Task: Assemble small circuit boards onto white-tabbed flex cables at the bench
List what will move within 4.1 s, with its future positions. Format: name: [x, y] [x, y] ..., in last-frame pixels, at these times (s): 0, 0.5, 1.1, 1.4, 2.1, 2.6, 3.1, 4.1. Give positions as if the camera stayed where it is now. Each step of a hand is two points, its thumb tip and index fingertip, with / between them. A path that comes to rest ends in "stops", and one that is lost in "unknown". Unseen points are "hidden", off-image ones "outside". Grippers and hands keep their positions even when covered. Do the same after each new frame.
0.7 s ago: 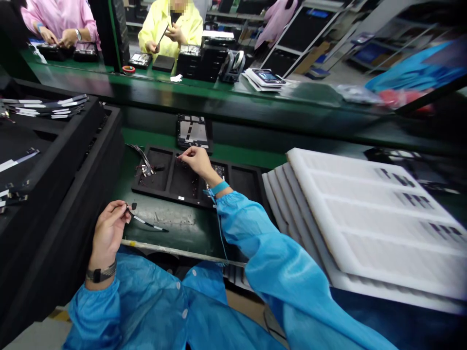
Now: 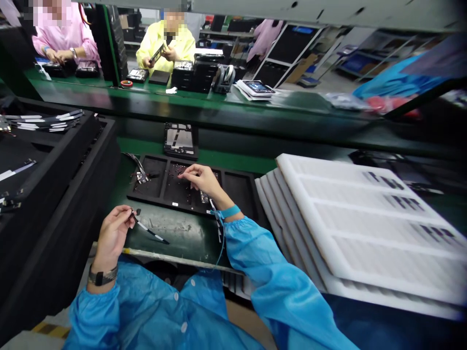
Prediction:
white-tabbed flex cable with small board: [146, 228] [150, 223] [149, 184] [163, 192] [166, 197] [168, 200] [176, 196] hidden
tiny red-wired component: [179, 176] [173, 192] [181, 195] [168, 209] [170, 208] [172, 212] [179, 207] hidden
left hand: [134, 211]/[130, 209] [135, 205]/[131, 202] [139, 196]/[134, 190] [163, 197]/[157, 195] [168, 200]/[161, 199] [170, 203]/[163, 202] [180, 200]/[171, 199] [144, 142]/[147, 136]
right hand: [182, 173]/[185, 175] [175, 190]/[172, 187] [182, 194]/[179, 199] [168, 210]/[168, 217] [170, 210]/[171, 216] [171, 213]/[172, 215] [178, 209]/[178, 212] [229, 182]/[228, 180]

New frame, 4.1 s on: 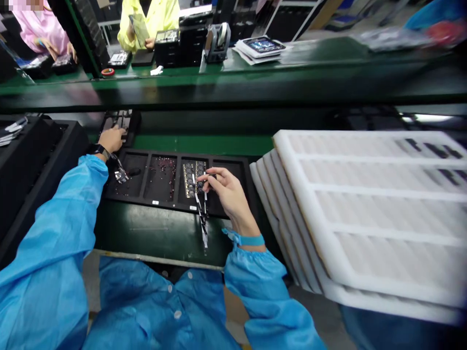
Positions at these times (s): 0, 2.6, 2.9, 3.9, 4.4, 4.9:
strip of circuit boards with flex cables: [189, 180] [190, 157] [165, 146] [139, 222] stops
left hand: [123, 139]/[126, 132] [190, 134]/[197, 127] [169, 116]/[173, 101] [167, 223]/[166, 222] stops
right hand: [207, 174]/[209, 172] [258, 288]/[260, 288] [271, 303]/[268, 307] [184, 174]/[184, 177] stops

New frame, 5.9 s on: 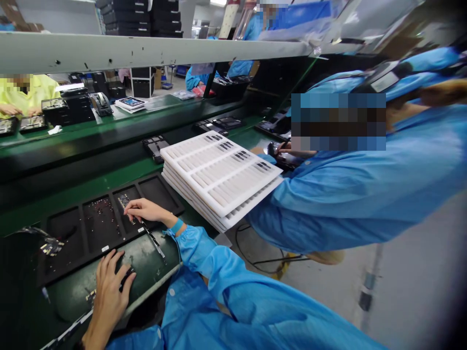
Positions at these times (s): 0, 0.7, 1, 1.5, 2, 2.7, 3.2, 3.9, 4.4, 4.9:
strip of circuit boards with flex cables: [95, 294] [100, 292] [102, 289] [109, 291] stops
white-tabbed flex cable with small board: hidden hidden hidden [94, 269] [107, 262] [110, 258] [112, 262] [101, 278] [86, 278] [80, 224]
tiny red-wired component: hidden hidden hidden hidden hidden hidden hidden hidden [93, 219] [113, 218]
left hand: [129, 271]/[132, 267] [132, 274]/[133, 271] [135, 277]/[136, 276] [90, 250]/[88, 247] [106, 233]/[100, 234] [109, 232]/[104, 234] [112, 235]/[106, 238] [109, 248]/[104, 248] [87, 249]/[88, 247] [57, 245]/[49, 243]
right hand: [125, 213]/[125, 215] [127, 215]/[128, 217] [128, 217]/[130, 218] [121, 225]/[124, 226] [112, 237]/[115, 239] [107, 239]/[115, 239] [109, 242]/[116, 240] [104, 222]/[102, 222] [91, 219]/[93, 221] [107, 216]/[113, 215]

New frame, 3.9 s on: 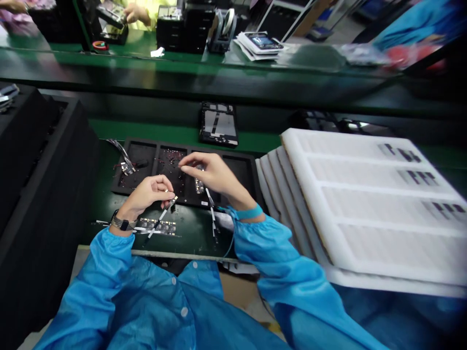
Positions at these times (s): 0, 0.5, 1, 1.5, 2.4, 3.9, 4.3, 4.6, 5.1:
white-tabbed flex cable with small board: [162, 216] [151, 208] [158, 158] [164, 166] [168, 171] [172, 173] stops
tiny red-wired component: hidden [163, 159] [190, 171] [175, 188] stops
left hand: [180, 197]/[171, 192] [162, 185]/[159, 183] [133, 164]/[130, 159] [165, 176]/[160, 170] [170, 181]/[164, 178] [176, 187]/[167, 181] stops
right hand: [179, 169]/[176, 168] [161, 158]/[162, 161] [187, 165]/[188, 167] [175, 183]/[177, 185] [174, 189]/[175, 193] stops

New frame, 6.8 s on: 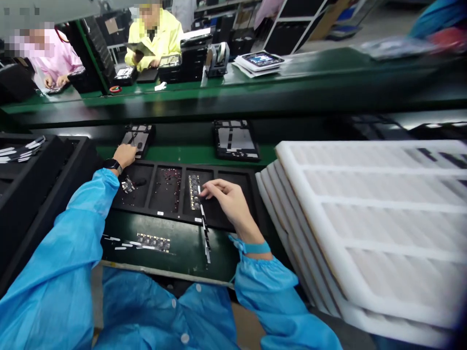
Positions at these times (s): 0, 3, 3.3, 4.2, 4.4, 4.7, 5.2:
left hand: [135, 157]/[139, 153] [166, 241]/[169, 238] stops
right hand: [203, 184]/[202, 189] outside [215, 209]/[218, 203] [167, 205]/[171, 203] [164, 206]/[171, 206] [163, 208]/[170, 209] [171, 208]/[177, 209]

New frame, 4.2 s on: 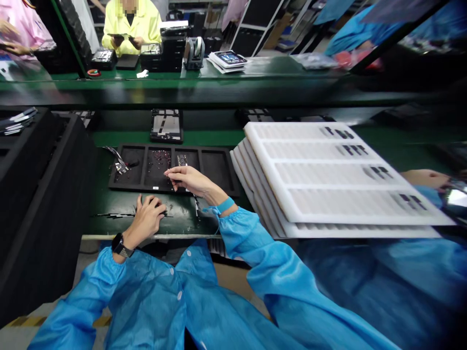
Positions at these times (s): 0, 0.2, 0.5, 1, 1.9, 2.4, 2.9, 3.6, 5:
white-tabbed flex cable with small board: hidden hidden hidden hidden [155, 203] [157, 206] [157, 208] [159, 207] [113, 190]
left hand: [161, 213]/[165, 213] [161, 213]/[165, 213] [161, 213]/[164, 213] [162, 213]/[165, 211] [158, 186]/[152, 186] [157, 187]/[151, 191] [159, 187]/[151, 192] [163, 188]/[155, 193] [105, 198]/[100, 200]
right hand: [164, 176]/[167, 176] [162, 177]/[166, 179] [161, 179]/[166, 181] [167, 180]/[171, 182] [155, 191]/[159, 192] [155, 190]/[158, 192] [157, 191]/[160, 193] [159, 192]/[161, 194] [153, 177]/[152, 177]

